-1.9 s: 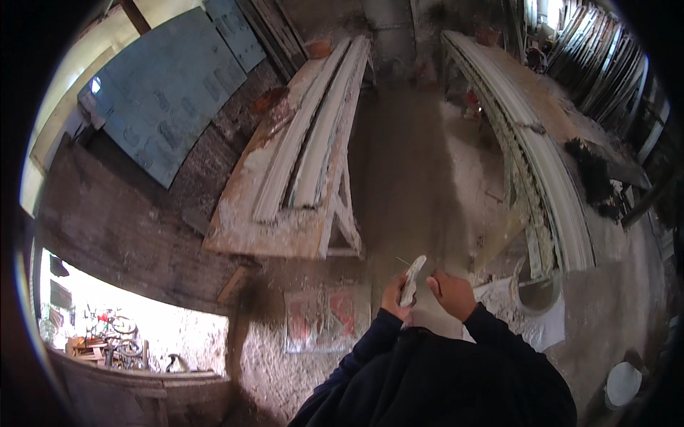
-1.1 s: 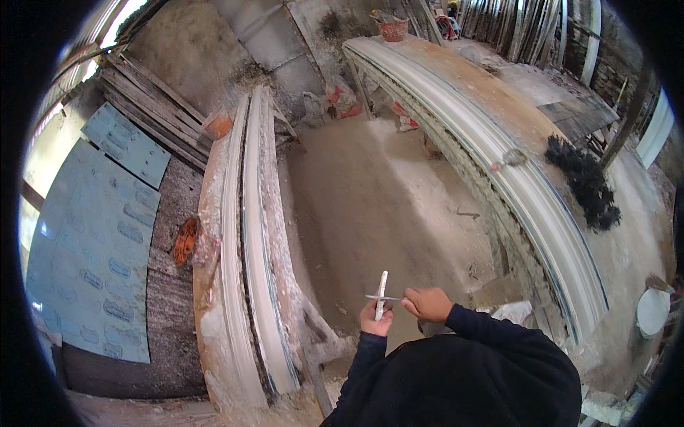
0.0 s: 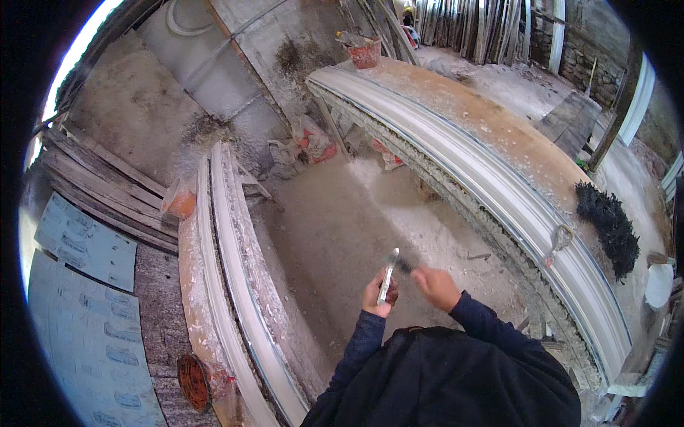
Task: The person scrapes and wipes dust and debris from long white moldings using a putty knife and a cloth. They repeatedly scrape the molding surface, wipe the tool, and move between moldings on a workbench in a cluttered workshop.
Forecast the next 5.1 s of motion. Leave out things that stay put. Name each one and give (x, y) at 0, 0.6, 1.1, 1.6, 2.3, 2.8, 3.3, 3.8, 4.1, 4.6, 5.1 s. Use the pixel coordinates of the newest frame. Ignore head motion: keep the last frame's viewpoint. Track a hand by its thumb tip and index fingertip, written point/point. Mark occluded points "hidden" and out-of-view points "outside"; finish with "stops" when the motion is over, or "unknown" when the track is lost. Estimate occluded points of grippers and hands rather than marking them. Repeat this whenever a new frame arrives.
metal putty knife: (404, 266) (454, 211) (423, 266) (423, 260) (430, 293) (428, 304) (403, 303) (416, 289) (414, 281) (414, 272) (479, 240)
small curved plaster-coated plate: (388, 275) (402, 261) (410, 260) (413, 273) (415, 284) (409, 291) (382, 290) (396, 304) (394, 302) (406, 281) (454, 258)
left hand: (384, 273)/(387, 278) (390, 253)/(389, 242) (386, 260)/(407, 249) (391, 269)/(413, 261) (395, 280)/(413, 271) (389, 290)/(405, 281) (366, 289)/(380, 280) (380, 298)/(393, 292) (381, 295)/(393, 292) (394, 270)/(408, 270) (444, 243)/(459, 249)
right hand: (415, 271)/(421, 272) (456, 223)/(456, 234) (440, 273)/(447, 276) (443, 265)/(450, 266) (446, 287)/(451, 289) (437, 300)/(447, 305) (415, 307)/(426, 301) (419, 300)/(434, 300) (417, 292)/(431, 297) (421, 279)/(435, 285) (485, 252)/(486, 264)

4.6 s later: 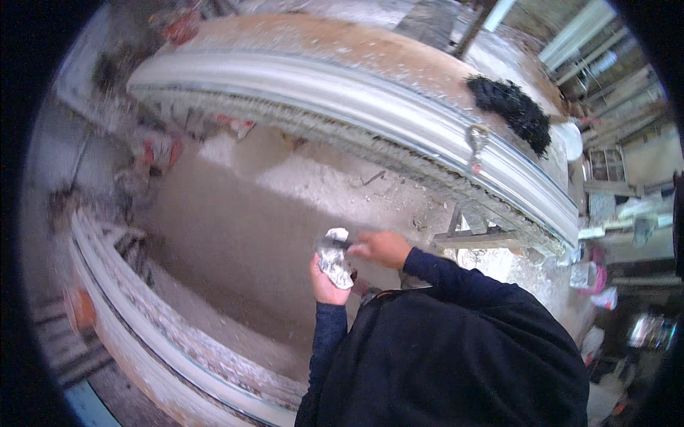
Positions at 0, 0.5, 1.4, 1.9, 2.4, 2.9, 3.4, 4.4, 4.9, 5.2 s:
metal putty knife: (338, 244) (394, 176) (435, 149) (313, 207) (189, 203) (133, 199) (113, 167) (140, 81) (177, 56) (175, 67)
small curved plaster-coated plate: (335, 258) (375, 209) (407, 173) (290, 195) (188, 215) (142, 206) (112, 190) (123, 105) (156, 44) (183, 12)
left hand: (314, 254)/(330, 246) (357, 198)/(376, 196) (389, 163)/(406, 160) (271, 199)/(281, 182) (175, 224)/(179, 206) (132, 214)/(139, 200) (113, 191)/(110, 196) (122, 110)/(121, 107) (153, 52)/(156, 42) (179, 22)/(181, 15)
right hand: (351, 250)/(366, 245) (408, 188)/(411, 196) (447, 165)/(444, 168) (324, 197)/(329, 190) (196, 198)/(205, 192) (137, 189)/(145, 184) (116, 165)/(122, 161) (140, 83)/(144, 89) (172, 61)/(171, 69) (167, 74)/(165, 82)

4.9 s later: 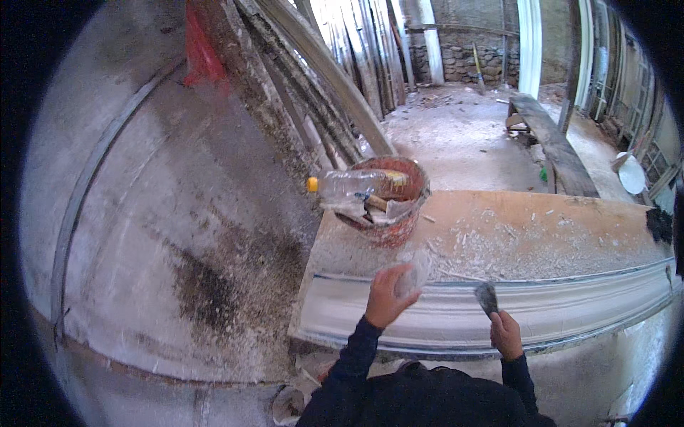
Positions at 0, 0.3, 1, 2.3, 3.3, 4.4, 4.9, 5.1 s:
metal putty knife: (487, 300) (509, 324) (562, 397) hidden hidden hidden hidden hidden
small curved plaster-coated plate: (413, 273) (408, 187) hidden hidden hidden hidden hidden hidden
left hand: (416, 294)/(408, 268) (412, 212)/(408, 194) (542, 314)/(549, 296) unknown
right hand: (494, 314)/(493, 326) (507, 340)/(502, 352) (552, 408)/(549, 412) unknown

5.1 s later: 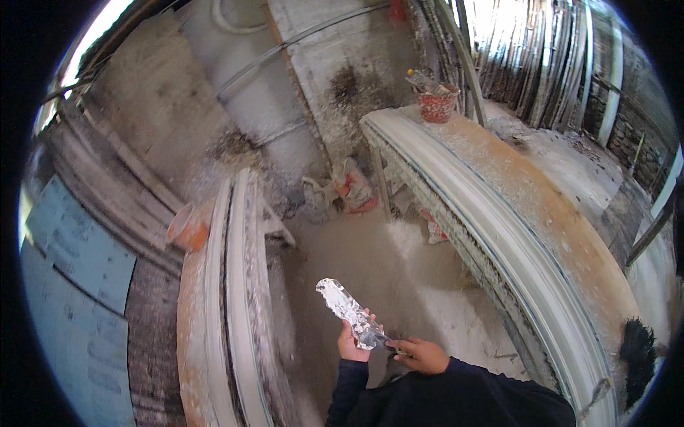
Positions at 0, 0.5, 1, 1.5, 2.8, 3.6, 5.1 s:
metal putty knife: (378, 341) (370, 215) (382, 147) (422, 128) (439, 126) (432, 92) (433, 64)
long clear plaster-smeared plate: (347, 311) (349, 197) (372, 141) (420, 136) (423, 143) (415, 131) (392, 105)
left hand: (342, 321)/(357, 309) (343, 206)/(357, 205) (366, 150)/(377, 150) (413, 135)/(423, 142) (416, 136)/(420, 148) (409, 124)/(414, 138) (384, 105)/(389, 112)
right hand: (397, 359)/(389, 344) (378, 229)/(376, 218) (387, 157)/(388, 151) (419, 134)/(423, 130) (432, 129)/(438, 127) (437, 91)/(439, 91) (432, 72)/(439, 60)

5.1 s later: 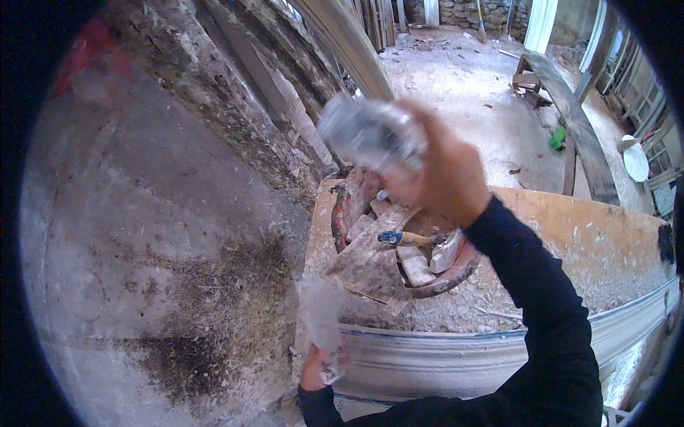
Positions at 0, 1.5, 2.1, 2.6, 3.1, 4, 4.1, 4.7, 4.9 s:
metal putty knife: (374, 130) (448, 123) (419, 266) (402, 308) (414, 280) (426, 238) (426, 238) (414, 253) (410, 249)
long clear plaster-smeared plate: (324, 326) (291, 192) (277, 208) (277, 203) (284, 207) (301, 279) (302, 281) (313, 238) (306, 249)
clear plastic bottle with yellow cap: (390, 160) (409, 139) (384, 171) stops
left hand: (320, 351)/(325, 331) (277, 223)/(296, 184) (254, 233)/(284, 201) (254, 223)/(285, 191) (260, 223)/(289, 194) (301, 306)/(314, 276) (305, 307)/(317, 277) (327, 260)/(328, 230) (316, 269)/(312, 241)
right hand: (395, 173)/(403, 105) (441, 189)/(477, 96) (443, 283)/(427, 267) (431, 297)/(404, 274) (450, 259)/(432, 250) (448, 241)/(440, 223) (448, 241)/(439, 223) (444, 251)/(435, 234) (444, 248)/(434, 231)

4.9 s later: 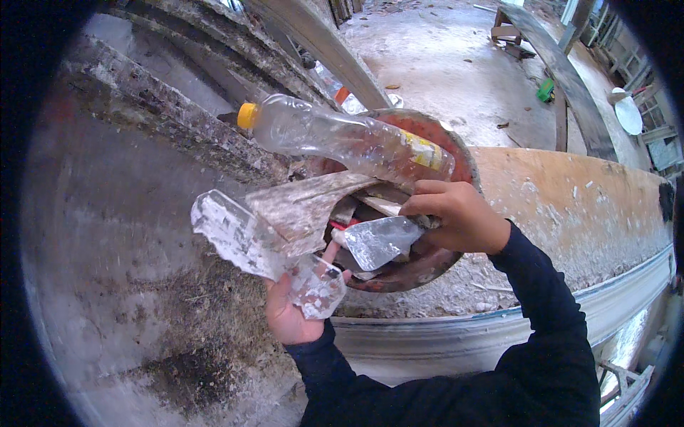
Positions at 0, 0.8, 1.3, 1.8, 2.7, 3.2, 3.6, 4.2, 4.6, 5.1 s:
metal putty knife: (383, 239) (505, 328) (532, 370) (570, 410) (592, 359) (572, 299) (577, 277) (580, 292) (611, 292) (622, 322)
long clear plaster-smeared plate: (268, 254) (349, 342) (510, 377) (545, 412) (574, 370) (564, 294) (552, 290) (554, 286) (575, 324) (583, 353)
left hand: (279, 277)/(277, 242) (333, 360)/(369, 336) (498, 385)/(513, 376) (540, 415)/(541, 414) (572, 371)/(570, 367) (560, 306)/(563, 302) (547, 300)/(555, 303) (552, 294)/(554, 298) (571, 330)/(564, 330) (579, 359)/(573, 356)
right hand: (424, 233)/(408, 215) (490, 337)/(503, 313) (529, 391)/(537, 380) (558, 425)/(566, 417) (590, 371)/(594, 360) (580, 321)/(579, 306) (583, 300)/(582, 285) (585, 313)/(586, 297) (604, 319)/(610, 304) (612, 339)/(619, 329)

